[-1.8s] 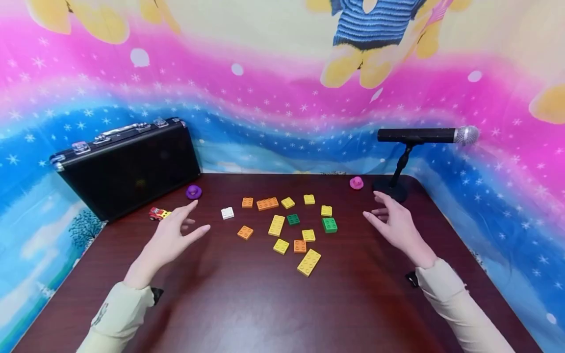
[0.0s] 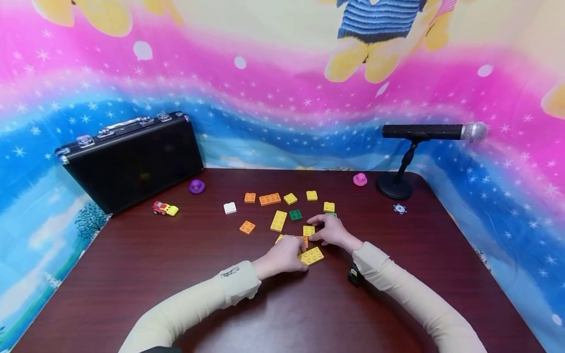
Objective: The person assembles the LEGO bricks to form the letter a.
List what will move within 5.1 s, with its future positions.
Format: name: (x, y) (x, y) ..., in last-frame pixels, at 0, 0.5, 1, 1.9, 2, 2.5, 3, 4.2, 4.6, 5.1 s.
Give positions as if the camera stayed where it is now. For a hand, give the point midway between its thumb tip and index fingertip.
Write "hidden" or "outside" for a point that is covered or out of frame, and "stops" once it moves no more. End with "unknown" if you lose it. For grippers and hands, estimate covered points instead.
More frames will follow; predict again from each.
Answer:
long yellow brick: (311, 256) (300, 256) stops
square yellow brick: (309, 230) (311, 232) (316, 246) (312, 256) stops
square yellow brick: (279, 238) hidden hidden hidden hidden hidden hidden (281, 240) (285, 253) (287, 256)
left hand: (301, 261) (290, 259) (289, 259) (289, 260) (289, 260) (289, 260) (287, 257) (274, 242) (281, 255) (286, 259)
right hand: (303, 230) (306, 233) (311, 246) (308, 258) stops

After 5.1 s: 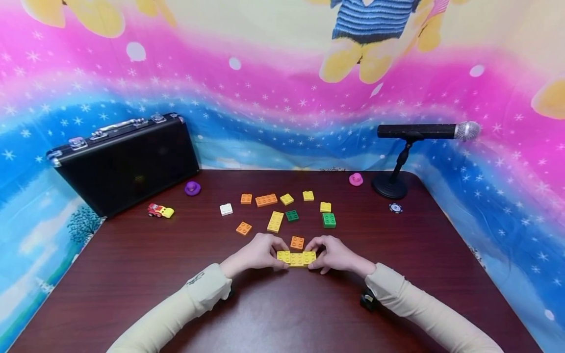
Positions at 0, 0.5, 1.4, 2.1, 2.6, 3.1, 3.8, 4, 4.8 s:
square orange brick: (298, 242) (298, 242) (298, 242) (297, 242) (300, 240) (313, 242) (309, 254) stops
right hand: (303, 260) (303, 260) (302, 260) (290, 242) (294, 240) (307, 242) (304, 255) stops

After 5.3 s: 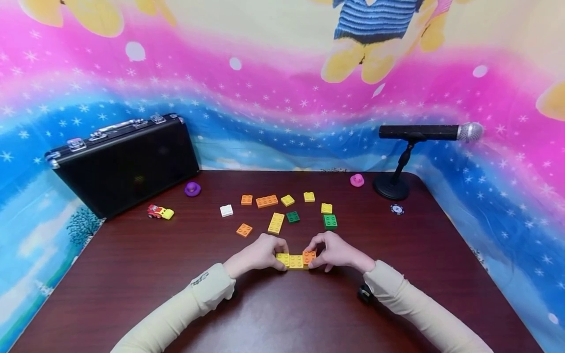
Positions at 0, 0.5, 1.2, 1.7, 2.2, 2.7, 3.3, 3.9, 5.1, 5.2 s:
square orange brick: (244, 230) (244, 230) (245, 229) (248, 230) (277, 250) (281, 256) stops
left hand: (282, 264) (281, 263) (242, 228) (244, 232) (275, 252) (279, 259) stops

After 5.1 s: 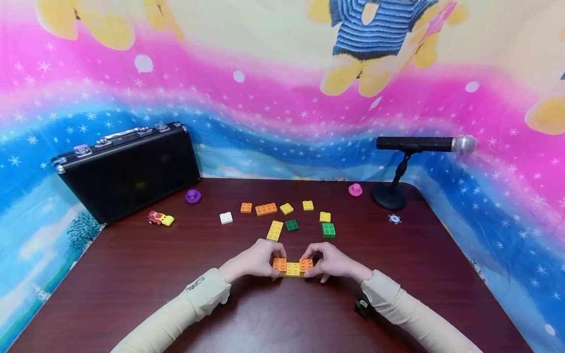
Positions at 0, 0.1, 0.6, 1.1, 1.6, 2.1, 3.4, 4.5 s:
dark green square brick: (292, 226) (292, 226) (292, 226) (291, 226) (291, 226) (298, 233) (304, 258) (303, 257)
right hand: (299, 268) (298, 267) (294, 228) (287, 224) (285, 226) (293, 234) (296, 261) (297, 261)

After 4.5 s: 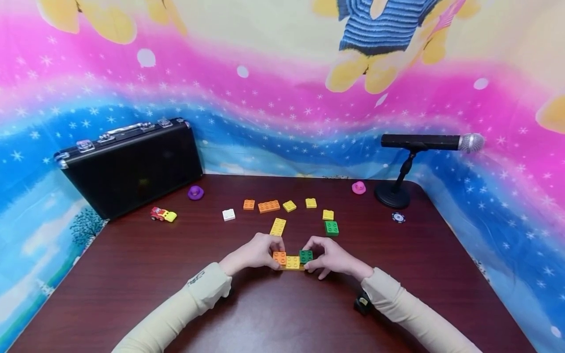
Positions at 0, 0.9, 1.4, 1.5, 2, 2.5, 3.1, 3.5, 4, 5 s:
white square brick: (229, 215) (228, 213) (229, 214) (232, 214) (272, 237) (280, 255) stops
left hand: (278, 261) (230, 210) (226, 214) (229, 214) (269, 238) (278, 256) (278, 258) (278, 258) (277, 260) (257, 205)

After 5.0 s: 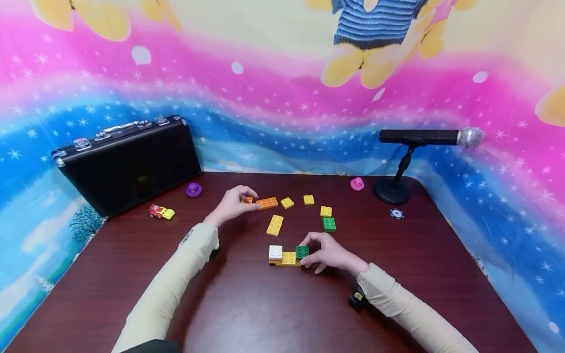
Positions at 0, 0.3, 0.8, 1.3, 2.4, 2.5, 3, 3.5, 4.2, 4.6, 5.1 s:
square orange brick: (247, 200) (247, 201) (246, 203) (254, 207) (276, 249) stops
left hand: (254, 202) (247, 200) (244, 204) (254, 208) (276, 251) stops
right hand: (296, 254) (295, 254) (296, 254) (296, 254) (296, 254) (295, 254) (295, 254) (295, 254) (299, 250) (327, 207) (324, 210)

